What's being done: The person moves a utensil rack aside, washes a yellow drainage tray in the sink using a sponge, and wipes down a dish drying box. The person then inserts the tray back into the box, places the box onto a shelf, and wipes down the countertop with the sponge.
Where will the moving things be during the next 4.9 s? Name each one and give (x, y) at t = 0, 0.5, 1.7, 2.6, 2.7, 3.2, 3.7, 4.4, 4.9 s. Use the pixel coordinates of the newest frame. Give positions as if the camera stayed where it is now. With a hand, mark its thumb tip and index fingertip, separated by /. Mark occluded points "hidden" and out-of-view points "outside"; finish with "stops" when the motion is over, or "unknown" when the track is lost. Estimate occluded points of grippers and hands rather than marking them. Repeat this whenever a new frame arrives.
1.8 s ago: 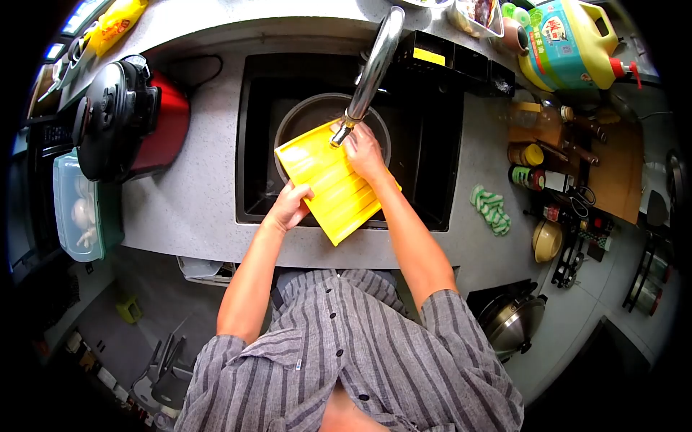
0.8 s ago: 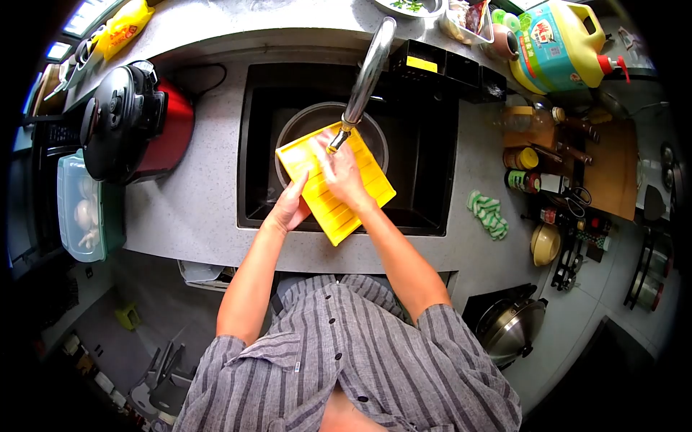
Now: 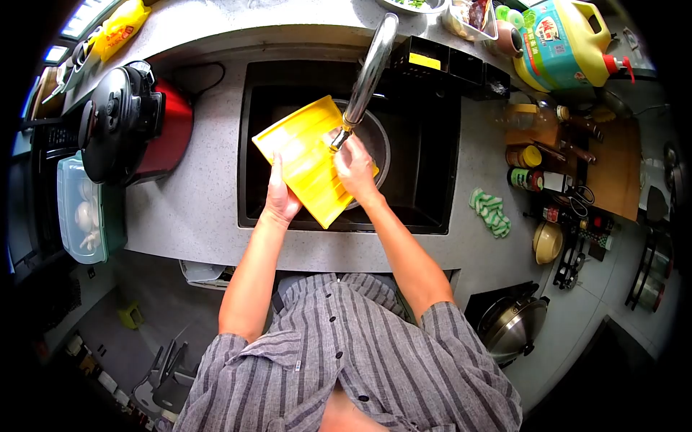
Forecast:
yellow drainage tray: (315, 161) (308, 148) (306, 151) (315, 173) (316, 172) (312, 185) (283, 161) (329, 158) (308, 163)
white sponge: (337, 143) (315, 165) (360, 135) (357, 131) (356, 125) (354, 152) (365, 182) (371, 199) (393, 140)
left hand: (275, 150)/(307, 142) (266, 142)/(295, 132) (264, 147)/(292, 136) (274, 172)/(293, 162) (279, 177)/(295, 167) (280, 182)/(293, 174) (255, 165)/(260, 155) (287, 196)/(273, 166) (306, 182)/(304, 171)
right hand: (337, 149)/(335, 140) (321, 176)/(319, 166) (360, 139)/(362, 135) (353, 129)/(354, 128) (344, 126)/(346, 121) (357, 163)/(361, 150) (370, 185)/(373, 173) (367, 173)/(361, 166) (389, 137)/(397, 121)

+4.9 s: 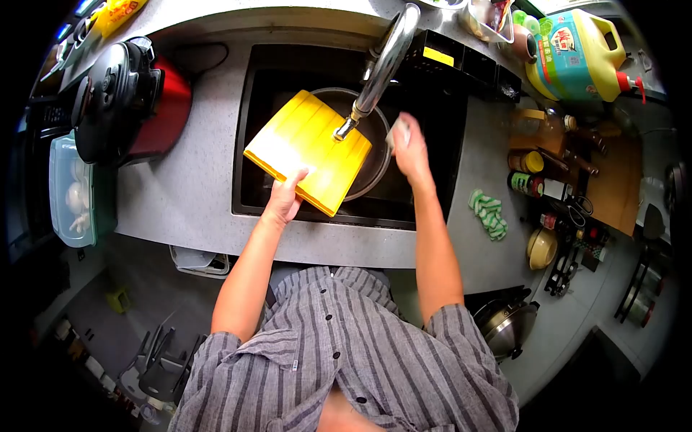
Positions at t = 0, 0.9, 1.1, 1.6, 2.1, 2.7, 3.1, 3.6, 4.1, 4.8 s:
yellow drainage tray: (309, 151) (329, 149) (330, 148) (331, 147) (340, 164) (335, 171) (336, 168) (325, 163) (316, 157) (313, 146)
white sponge: (398, 134) (393, 95) (393, 95) (396, 99) (368, 103) (330, 111) (322, 119) (333, 128) (350, 129) (368, 129)
left hand: (306, 170)/(304, 159) (324, 160)/(322, 149) (324, 158)/(325, 149) (326, 157)/(327, 148) (333, 174)/(335, 158) (337, 183)/(336, 161) (331, 181)/(331, 162) (311, 162)/(315, 154) (301, 152)/(310, 146) (293, 145)/(304, 144)
right hand: (395, 131)/(403, 115) (391, 89)/(389, 83) (390, 90)/(388, 84) (392, 93)/(398, 78) (341, 119)/(337, 106) (327, 110)/(324, 109) (317, 121)/(312, 118) (327, 133)/(328, 120) (346, 133)/(347, 121) (365, 130)/(368, 122)

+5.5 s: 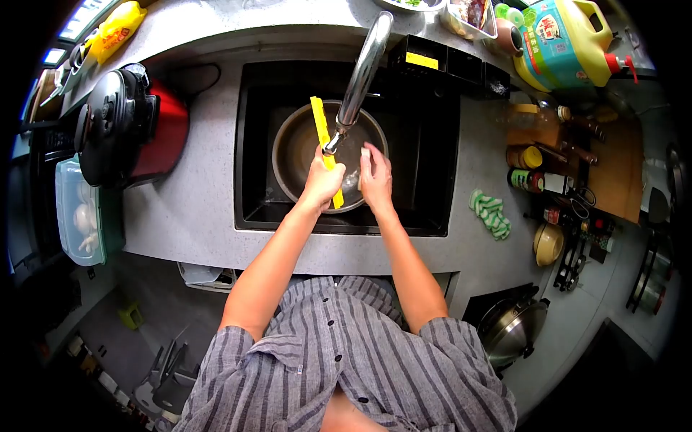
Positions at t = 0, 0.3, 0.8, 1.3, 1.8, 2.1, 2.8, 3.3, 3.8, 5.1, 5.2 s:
yellow drainage tray: (327, 151) (334, 161) (332, 171) (323, 145) (300, 169) (308, 182) (265, 189) (265, 202) (237, 231) (174, 318) (171, 320)
white sponge: (367, 162) (328, 139) (333, 153) (321, 179) (348, 144) hidden hidden hidden (363, 177) hidden hidden
left hand: (341, 166)/(336, 147) (349, 181)/(350, 156) (343, 188)/(345, 159) (295, 137)/(308, 135) (260, 168)/(268, 162) (269, 183)/(273, 176) (224, 201)/(231, 192) (220, 216)/(229, 206) (222, 225)/(230, 213) (171, 306)/(173, 290) (168, 305)/(168, 289)
right hand: (364, 156)/(368, 145) (327, 144)/(343, 111) (325, 150)/(332, 128) (318, 191)/(318, 162) (350, 141)/(348, 136) (334, 116)/(329, 115) (356, 110)/(353, 110) (347, 117)/(344, 115) (353, 189)/(352, 179) (242, 245)/(233, 226) (238, 246)/(230, 229)

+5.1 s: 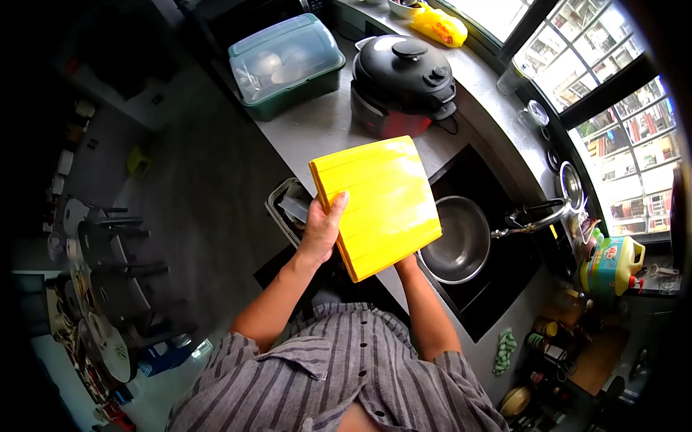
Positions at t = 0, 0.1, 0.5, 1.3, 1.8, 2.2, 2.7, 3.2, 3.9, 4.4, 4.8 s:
yellow drainage tray: (378, 205) (374, 203) (423, 221) (326, 178) (303, 131) (305, 116) (307, 109) (300, 92) (300, 92) (300, 92) hidden
white sponge: hidden hidden (386, 213) (386, 213) (386, 213) (386, 213) (386, 213) (386, 213) (384, 212) (390, 206) (269, 83)
left hand: (346, 195)/(354, 190) (347, 193)/(354, 185) (413, 213)/(415, 203) (320, 229)/(317, 206) (279, 158)/(281, 158) (283, 142)/(285, 142) (284, 134)/(280, 136) (247, 135)/(248, 135) (223, 45)/(231, 49) (227, 45)/(236, 55) (222, 60)/(235, 64)
right hand: (380, 225)/(389, 208) (374, 224)/(382, 208) (423, 295)/(428, 289) (365, 203)/(355, 197) (334, 149)/(331, 148) (339, 131)/(335, 131) (337, 122)/(334, 136) (313, 106)/(324, 105) (374, 215)/(393, 202) (378, 206)/(389, 202) (260, 86)/(265, 62)

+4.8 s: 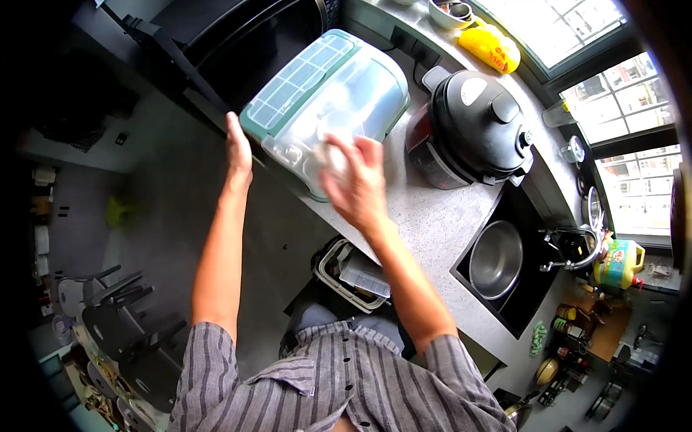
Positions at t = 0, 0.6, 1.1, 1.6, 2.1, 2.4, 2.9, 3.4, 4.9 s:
white sponge: (330, 160) (367, 49) (267, 119) (268, 90) (250, 138) (238, 124) (288, 143) (263, 99) (295, 103)
green dish drying box with clear lid: (327, 111) (323, 113) (326, 108) (321, 111) (301, 118) (311, 123) (307, 126) (307, 125) (287, 106)
left hand: (226, 115)/(240, 113) (237, 126)/(258, 124) (236, 128)/(261, 119) (239, 125)/(257, 117) (236, 134)/(240, 124) (215, 126)/(211, 118) (276, 154)/(249, 145) (238, 113)/(245, 104) (273, 106)/(288, 98)
right hand: (330, 177)/(336, 140) (357, 47)/(366, 37) (258, 126)/(249, 100) (257, 101)/(253, 81) (244, 173)/(219, 124) (293, 99)/(291, 67) (294, 105)/(287, 90) (293, 107)/(285, 91) (300, 108)/(289, 88)

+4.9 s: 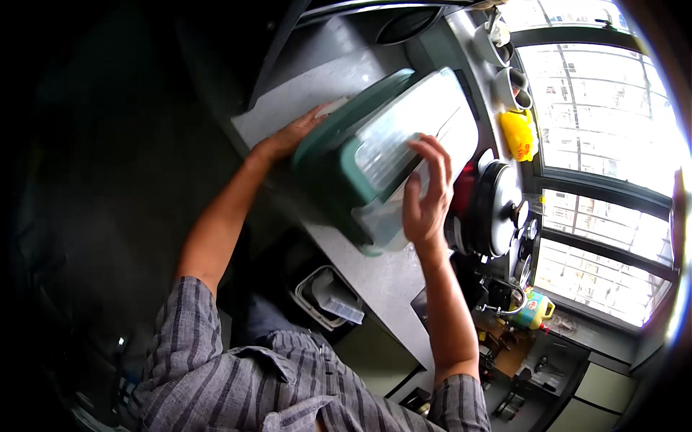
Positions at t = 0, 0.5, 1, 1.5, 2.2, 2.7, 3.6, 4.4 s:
white sponge: (333, 107) (286, 179) (339, 233) (365, 266) (407, 314) (426, 189) (456, 108) (451, 120)
green dish drying box with clear lid: (387, 157) (374, 203) (378, 215) (409, 195) (453, 201) (430, 172) (408, 151) (374, 151)
left hand: (327, 114)/(339, 106) (300, 189)/(284, 165) (353, 241)/(333, 226) (361, 259)/(372, 261) (421, 327)/(430, 309) (386, 188)/(374, 132) (370, 174)/(357, 124) (269, 136)/(267, 130)
right hand: (416, 180)/(416, 148) (414, 177)/(413, 153) (412, 174)/(417, 153) (423, 166)/(425, 146) (412, 301)/(403, 285) (404, 212)/(430, 178) (465, 107)/(451, 106) (460, 121)/(444, 118)

